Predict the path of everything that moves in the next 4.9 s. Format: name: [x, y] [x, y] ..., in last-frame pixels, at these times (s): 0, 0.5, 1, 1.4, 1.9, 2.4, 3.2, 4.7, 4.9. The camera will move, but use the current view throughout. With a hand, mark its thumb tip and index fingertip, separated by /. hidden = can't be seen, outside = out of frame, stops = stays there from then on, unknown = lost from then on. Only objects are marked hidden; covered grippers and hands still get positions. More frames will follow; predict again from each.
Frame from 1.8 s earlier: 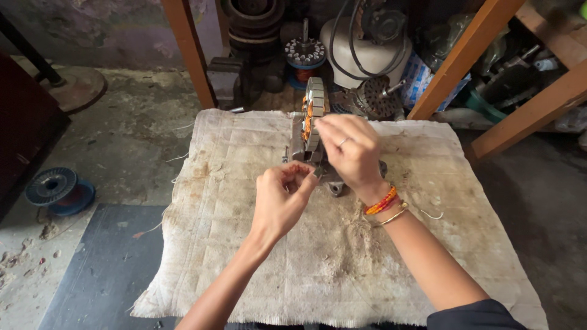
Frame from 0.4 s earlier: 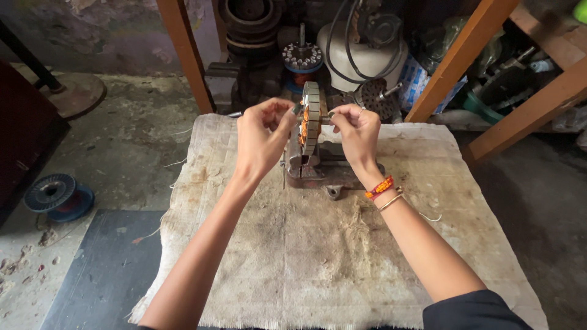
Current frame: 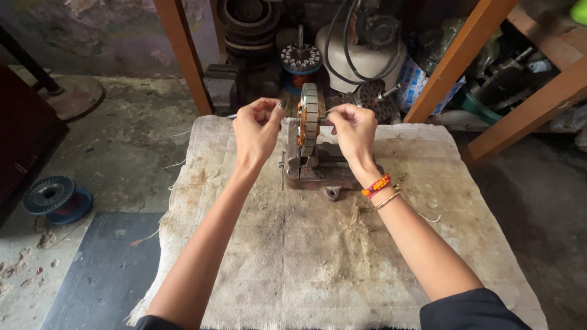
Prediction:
thin copper wire: [295, 111] [289, 126] [286, 164] [300, 173] [301, 182] [302, 182] [309, 159] [305, 114] [303, 114]
left hand: [281, 104]/[281, 106] [262, 144]/[263, 145] [272, 189]/[276, 188] [258, 263]/[233, 239] unknown
right hand: [332, 113]/[328, 113] [329, 114]/[325, 110] [296, 147]/[293, 141] [300, 148]/[298, 143] [298, 146]/[296, 143] [299, 146]/[297, 143] [314, 140]/[315, 136] [327, 116]/[325, 116] [324, 117]/[320, 115]

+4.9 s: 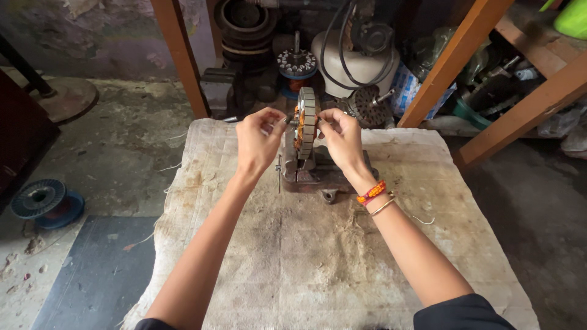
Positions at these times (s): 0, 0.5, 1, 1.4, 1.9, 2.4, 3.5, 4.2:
thin copper wire: [299, 118] [289, 164] [317, 158] [308, 126] [294, 110] [289, 154] [312, 129] [288, 120]
left hand: [283, 122]/[282, 117] [281, 182]/[283, 180] [305, 184]/[307, 181] [284, 140]/[290, 133] [273, 112]/[275, 109] [267, 183]/[270, 177] [295, 141]/[299, 138] [267, 129]/[271, 128]
right hand: [319, 121]/[316, 119] [306, 151]/[297, 143] [330, 130]/[325, 125] [331, 119]/[325, 117] [332, 116]/[327, 114] [319, 138]/[310, 133] [329, 123]/[324, 121] [323, 120]/[319, 116]

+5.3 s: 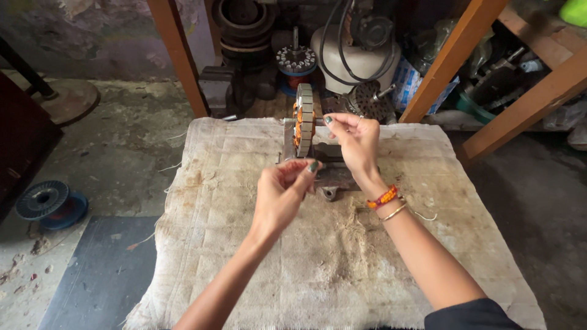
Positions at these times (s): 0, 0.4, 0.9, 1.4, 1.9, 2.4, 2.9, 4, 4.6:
thin copper wire: [320, 145] [306, 108] [284, 121] [297, 170] [323, 152] [293, 105] [281, 115] [275, 152] [314, 172]
left hand: [311, 170]/[318, 164] [290, 105]/[297, 102] [259, 136]/[265, 136] [292, 192]/[301, 189] [309, 181]/[316, 181] [263, 102]/[272, 104] [246, 119]/[254, 119] [240, 189]/[249, 188] [301, 209]/[310, 214]
right hand: [329, 121]/[326, 116] [329, 112]/[323, 111] [320, 116]/[317, 112] [302, 153]/[296, 145] [335, 124]/[329, 119] [340, 111]/[334, 113] [333, 115]/[327, 115] [322, 128]/[316, 122] [319, 136]/[315, 131]

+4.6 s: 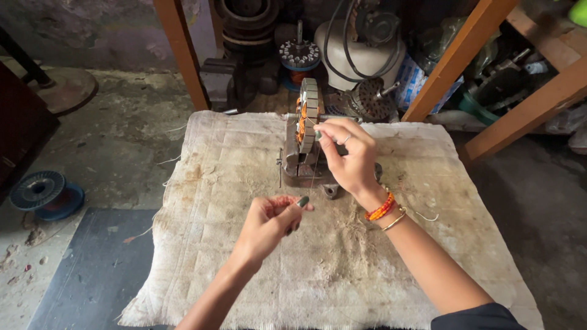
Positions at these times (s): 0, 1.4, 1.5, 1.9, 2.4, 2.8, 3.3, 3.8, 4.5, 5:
thin copper wire: [315, 170] [290, 153] [293, 162] [320, 152] [307, 106] [294, 110] [297, 156] [326, 146] [301, 105] [287, 122]
left hand: [300, 206]/[310, 211] [277, 176]/[281, 177] [288, 181]/[294, 181] [311, 174]/[314, 172] [290, 104]/[292, 103] [279, 109]/[278, 110] [289, 170]/[294, 171] [319, 165]/[321, 162] [285, 100]/[285, 98] [261, 138]/[265, 137]
right hand: [321, 132]/[317, 128] [316, 133]/[306, 128] [306, 144]/[299, 138] [327, 125]/[322, 120] [337, 110]/[330, 111] [329, 116]/[324, 113] [314, 140]/[304, 133] [333, 122]/[326, 117] [334, 108]/[329, 111] [331, 114]/[328, 107]

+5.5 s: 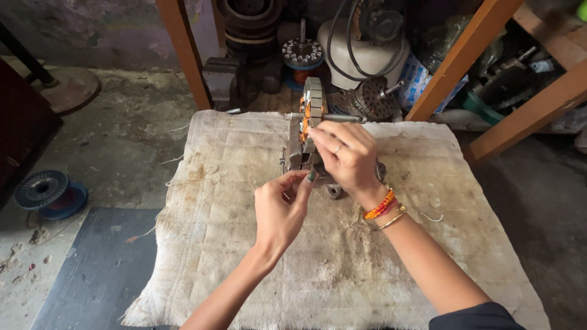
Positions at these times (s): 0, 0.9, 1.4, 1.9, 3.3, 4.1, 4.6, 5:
thin copper wire: [311, 158] [312, 108] [296, 110] [299, 157] [297, 106] [314, 156] [323, 145] [318, 136]
left hand: [309, 176]/[309, 175] [294, 105]/[294, 104] [281, 115]/[283, 114] [291, 175]/[293, 174] [280, 106]/[282, 103] [308, 177]/[313, 169] [313, 170]/[315, 163] [304, 156]/[308, 151]
right hand: [313, 136]/[310, 130] [334, 112]/[329, 110] [326, 114]/[321, 111] [322, 138]/[309, 130] [326, 111]/[324, 108] [313, 139]/[312, 132] [333, 117]/[327, 114] [331, 119]/[331, 116]

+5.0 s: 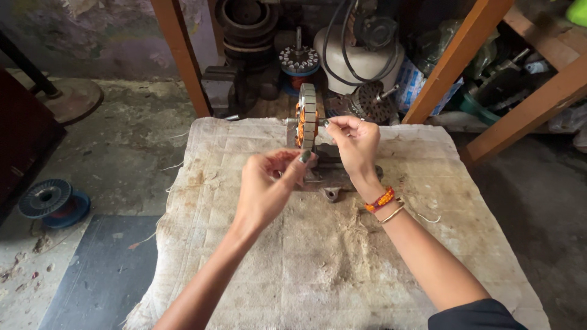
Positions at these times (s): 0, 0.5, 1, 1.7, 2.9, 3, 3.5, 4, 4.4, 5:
thin copper wire: [316, 140] [295, 110] [287, 110] [305, 177] [285, 110] [285, 115] [309, 177] [330, 146] [310, 110] [289, 131]
left hand: [302, 161]/[306, 155] [270, 111]/[278, 112] [254, 112]/[257, 113] [298, 202]/[303, 202] [259, 116]/[267, 118] [251, 133]/[258, 135] [300, 197]/[311, 200] [316, 160]/[326, 167] [285, 106]/[293, 109] [265, 146]/[271, 147]
right hand: [329, 124]/[329, 121] [338, 115]/[332, 115] [329, 115]/[327, 114] [306, 152]/[302, 145] [327, 115]/[324, 112] [326, 118]/[323, 113] [309, 153]/[302, 147] [340, 124]/[335, 120] [334, 110]/[330, 110] [326, 121]/[324, 115]

